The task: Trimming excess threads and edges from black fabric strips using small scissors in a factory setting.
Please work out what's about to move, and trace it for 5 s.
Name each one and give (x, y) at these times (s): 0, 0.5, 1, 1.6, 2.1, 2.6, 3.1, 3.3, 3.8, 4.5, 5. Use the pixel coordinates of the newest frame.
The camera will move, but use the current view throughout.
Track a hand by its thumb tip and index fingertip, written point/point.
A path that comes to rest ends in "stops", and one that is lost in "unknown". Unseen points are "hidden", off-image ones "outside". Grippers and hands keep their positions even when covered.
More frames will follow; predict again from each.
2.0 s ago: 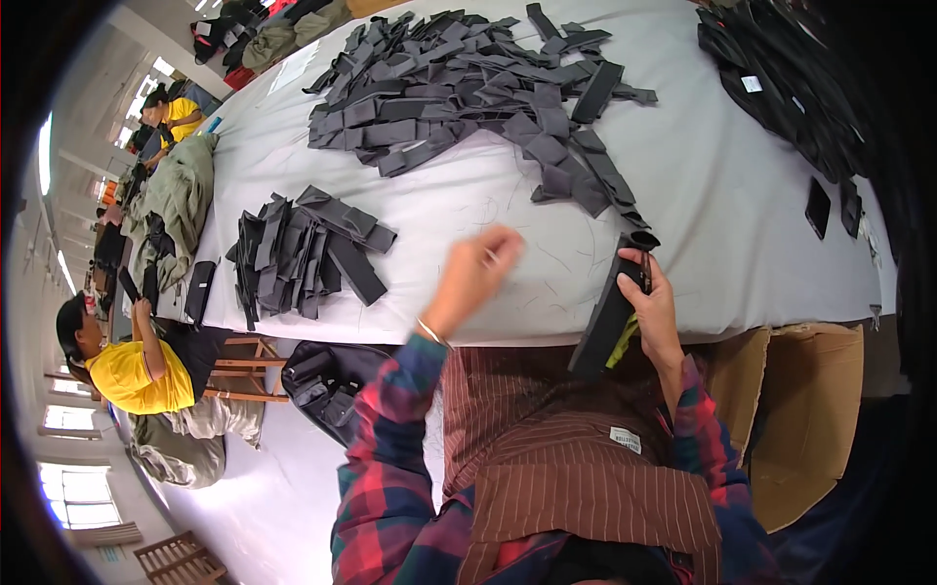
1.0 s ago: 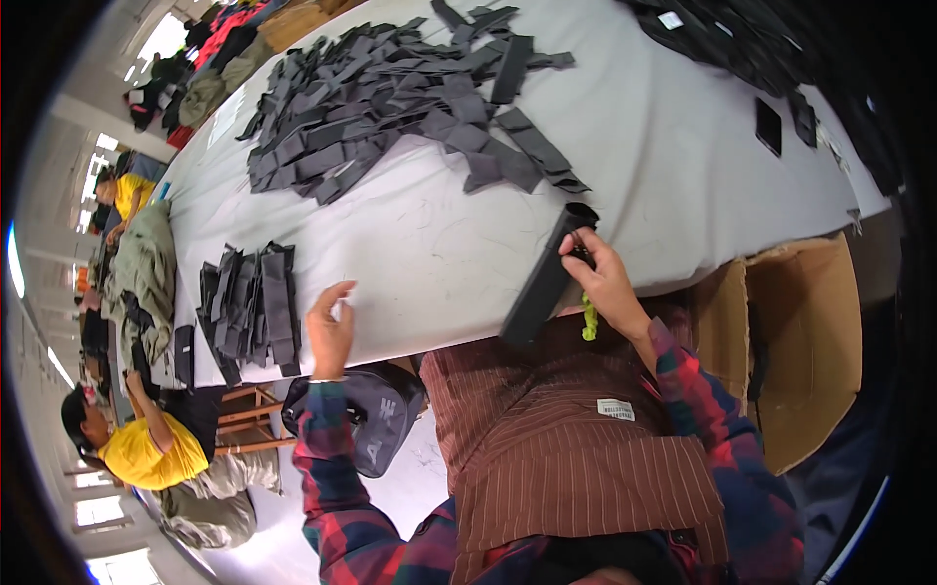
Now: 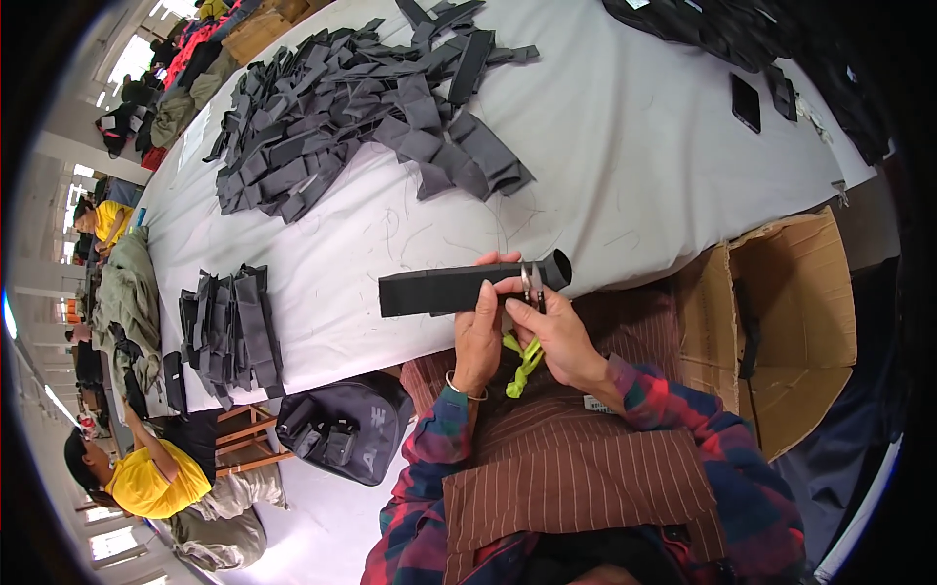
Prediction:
black fabric strip: (468, 288) (446, 278) (457, 286) (463, 301) (478, 328) (478, 334) (488, 336) (495, 335) (509, 354) (447, 329) (468, 358)
thread snips with yellow-green cord: (533, 290) (528, 264) (505, 284) (494, 319) (500, 291) (517, 285) (522, 280) (506, 294) (514, 281) (500, 358) (521, 347)
left hand: (486, 282)/(489, 251) (442, 283)/(467, 258) (436, 288)/(472, 263) (440, 313)/(484, 285) (453, 335)/(499, 336) (455, 342)/(497, 345) (466, 344)/(510, 355) (470, 344)/(507, 346) (513, 394)/(524, 342) (440, 339)/(455, 312) (477, 392)/(500, 351)
right hand: (510, 303)/(497, 297) (524, 266)/(513, 260) (499, 285)/(491, 282) (498, 322)/(500, 310) (499, 298)/(502, 285) (517, 291)/(517, 277) (518, 285)/(520, 274) (505, 295)/(509, 284) (510, 288)/(512, 278) (502, 394)/(480, 342) (511, 353)/(486, 344)

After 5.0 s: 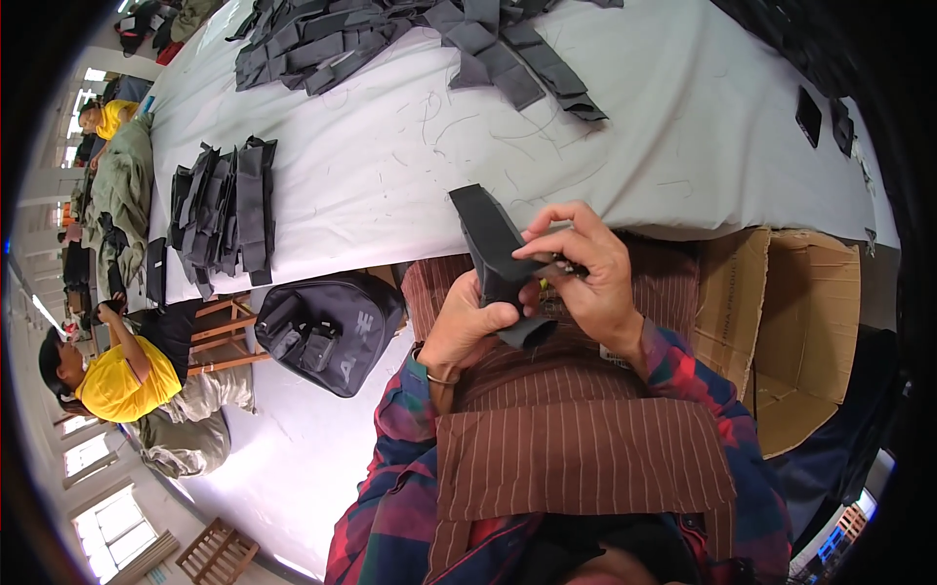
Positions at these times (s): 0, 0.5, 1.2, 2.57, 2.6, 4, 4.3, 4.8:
black fabric strip: (498, 263) (524, 255) (519, 235) (510, 255) (512, 255) (519, 241) stops
thread snips with yellow-green cord: (559, 263) (589, 194) (537, 253) (561, 255) (558, 256) (587, 208) (594, 207) (532, 252)
left hand: (506, 303)/(532, 265) (511, 296)/(521, 274) (516, 275)/(514, 255) (504, 267)/(505, 248) (504, 268)/(505, 250) (495, 285)/(502, 264) (493, 282)/(498, 262) (514, 275)/(499, 259)
right hand: (546, 269)/(522, 251) (557, 207)/(547, 218) (545, 258)/(539, 236) (567, 263)/(561, 239) (565, 264)/(558, 242) (591, 209)/(584, 205) (590, 209)/(588, 206) (537, 260)/(540, 246)

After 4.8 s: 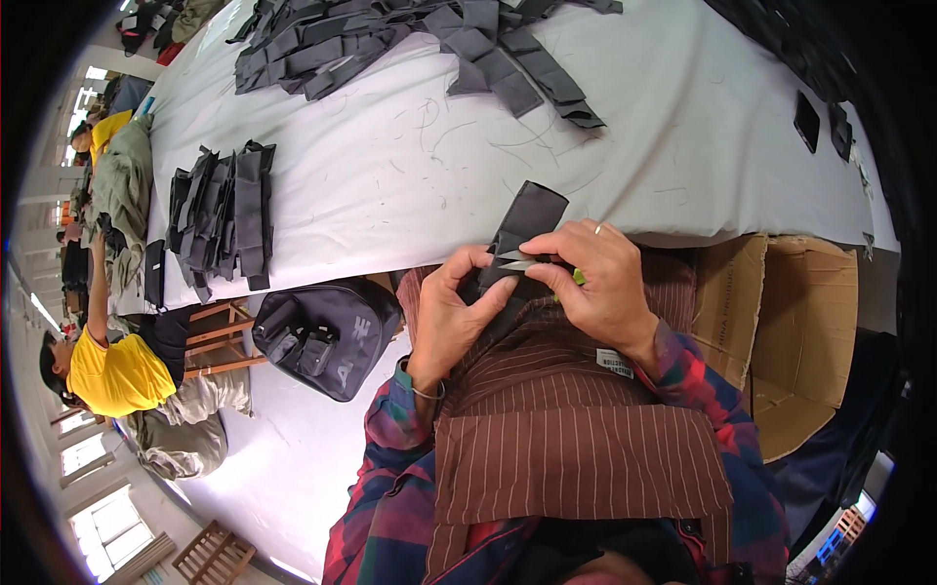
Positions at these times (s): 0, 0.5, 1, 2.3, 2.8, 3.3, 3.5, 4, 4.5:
black fabric strip: (514, 241) (507, 240) (468, 224) (523, 209) (527, 214) (528, 208) (526, 207) (522, 211) (517, 233)
thread snips with yellow-green cord: (529, 260) (526, 259) (533, 231) (540, 240) (538, 247) (514, 239) (509, 240) (526, 243) (531, 251)
left hand: (510, 282)/(496, 266) (501, 282)/(489, 265) (480, 267)/(481, 250) (487, 259)/(474, 255) (489, 264)/(473, 262) (494, 269)/(488, 266) (494, 270)/(487, 269) (482, 265)/(470, 263) (488, 268)/(473, 268)
right hand: (534, 268)/(537, 254) (533, 264)/(535, 253) (527, 240)/(521, 206) (541, 243)/(537, 235) (538, 253)/(533, 239) (516, 247)/(523, 235) (514, 248)/(521, 236) (532, 249)/(533, 234) (542, 258)/(532, 241)

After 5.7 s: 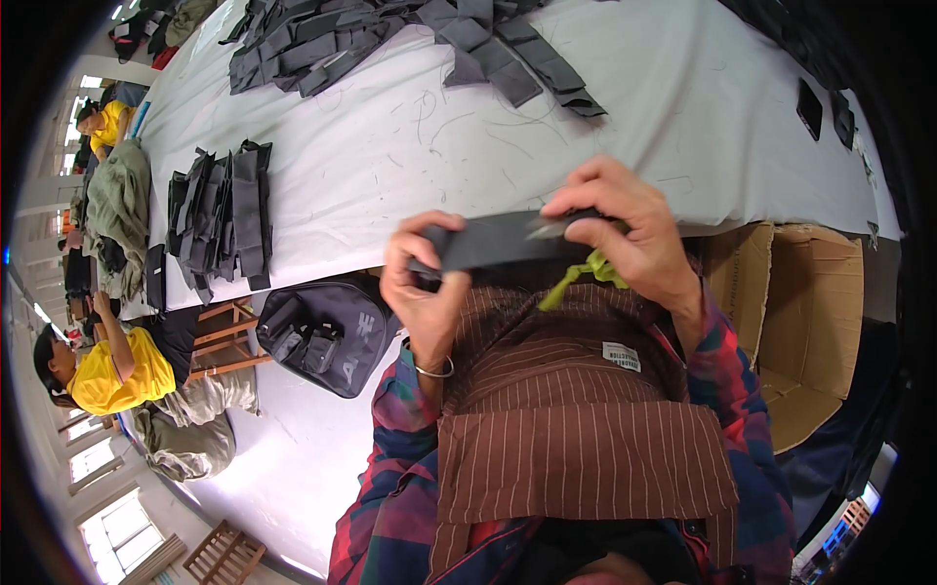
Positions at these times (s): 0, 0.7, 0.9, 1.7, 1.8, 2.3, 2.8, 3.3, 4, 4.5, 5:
black fabric strip: (505, 243) (501, 213) (508, 208) (487, 199) (488, 203) (481, 207) (498, 217) (513, 235) (506, 262) (520, 284) (503, 280)
thread snips with yellow-green cord: (567, 224) (537, 287) (551, 293) (554, 221) (553, 222) (567, 253) (582, 267) (543, 166) (572, 243) (569, 235) (574, 219)
left hand: (454, 254)/(433, 262) (487, 262)/(512, 240) (480, 238)/(506, 225) (513, 233)/(521, 221) (517, 235)/(522, 221) (513, 236)/(511, 222) (517, 249)/(519, 259) (469, 150)/(475, 144) (555, 297)/(551, 221) (522, 244)/(540, 238) (493, 234)/(516, 227)
right hand: (571, 228)/(557, 211) (543, 284)/(519, 276) (554, 287)/(527, 281) (534, 232)/(537, 218) (532, 233)/(533, 214) (570, 261)/(566, 243) (564, 262)/(565, 255) (526, 173)/(522, 165) (549, 250)/(532, 241) (567, 224)/(559, 221) (565, 226)/(560, 203)

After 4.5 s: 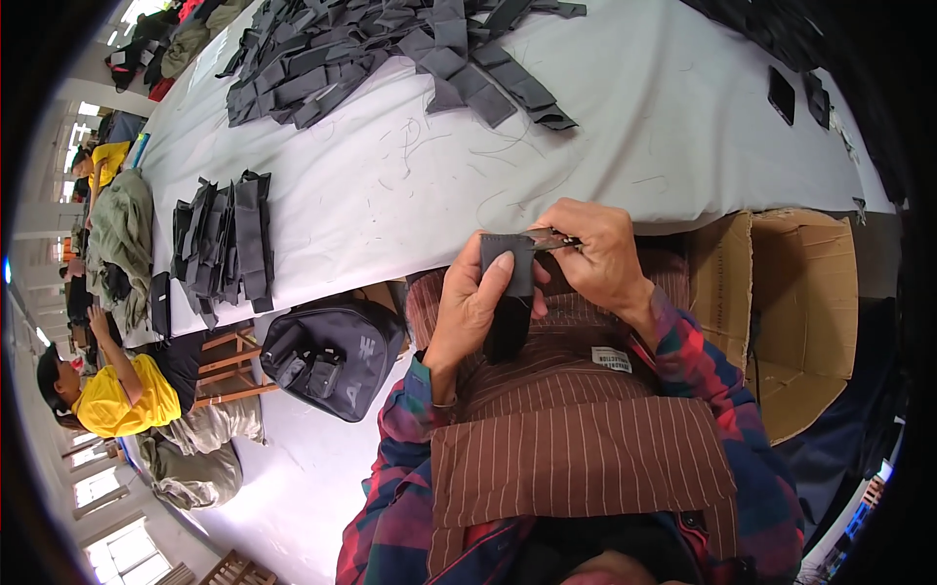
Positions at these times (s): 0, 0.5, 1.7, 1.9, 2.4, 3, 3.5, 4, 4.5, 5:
black fabric strip: (508, 290) (492, 288) (515, 291) (516, 288) (502, 289) (499, 267) (481, 254) (487, 240) (482, 211) (507, 210)
thread snips with yellow-green cord: (550, 240) (555, 225) (541, 211) (533, 203) (529, 225) (573, 244) (551, 224) (579, 218) (563, 206) (528, 198)
left hand: (506, 251)/(524, 245) (479, 244)/(501, 237) (466, 228)/(510, 216) (470, 230)/(519, 233) (454, 226)/(501, 222) (499, 279)/(497, 201) (495, 263)/(512, 208) (483, 267)/(476, 235) (472, 225)/(471, 209) (512, 266)/(513, 246)
right hand: (548, 229)/(539, 228) (547, 232)/(541, 212) (519, 226)/(516, 217) (516, 209)/(513, 208) (508, 247)/(500, 215) (542, 260)/(539, 254) (519, 240)/(509, 210) (537, 226)/(521, 198) (523, 216)/(505, 189) (505, 213)/(490, 194)

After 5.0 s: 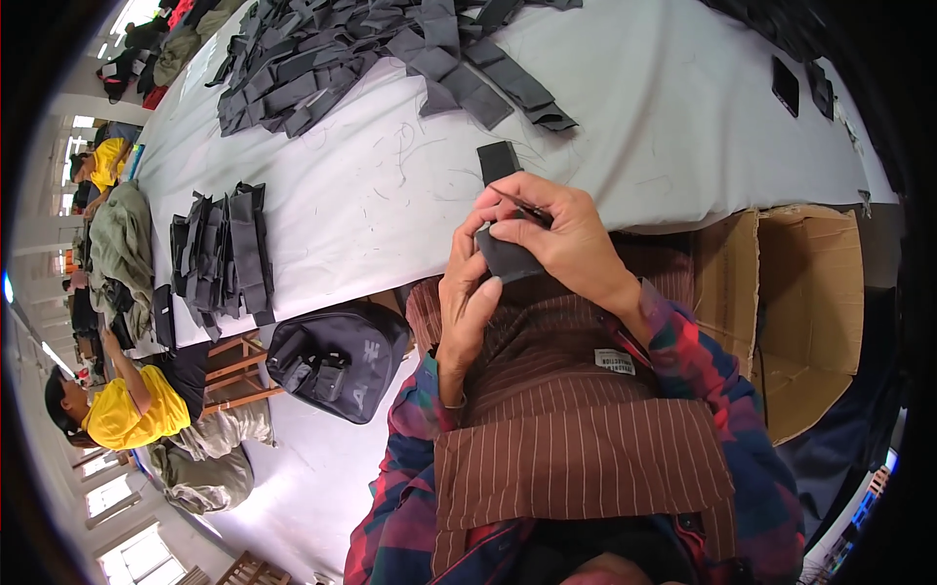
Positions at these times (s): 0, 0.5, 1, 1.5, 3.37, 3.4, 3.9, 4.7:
black fabric strip: (505, 219) (502, 203) (498, 207) (501, 205) (489, 220) (490, 221) (485, 241) (461, 239)
thread snips with yellow-green cord: (526, 208) (557, 237) (604, 234) (563, 254) (551, 254) (550, 254) (568, 248) (564, 250)
left hand: (512, 277)/(512, 257) (494, 249)/(503, 265) (480, 245)/(489, 260) (508, 266)/(508, 257) (489, 223)/(482, 197) (482, 217)/(476, 193) (463, 227)/(445, 199) (479, 267)/(448, 206)
right hand: (502, 225)/(486, 205) (540, 236)/(532, 220) (565, 240)/(572, 237) (539, 259)/(544, 237) (543, 273)/(536, 231) (543, 274)/(535, 232) (551, 263)/(541, 232) (564, 266)/(552, 239)

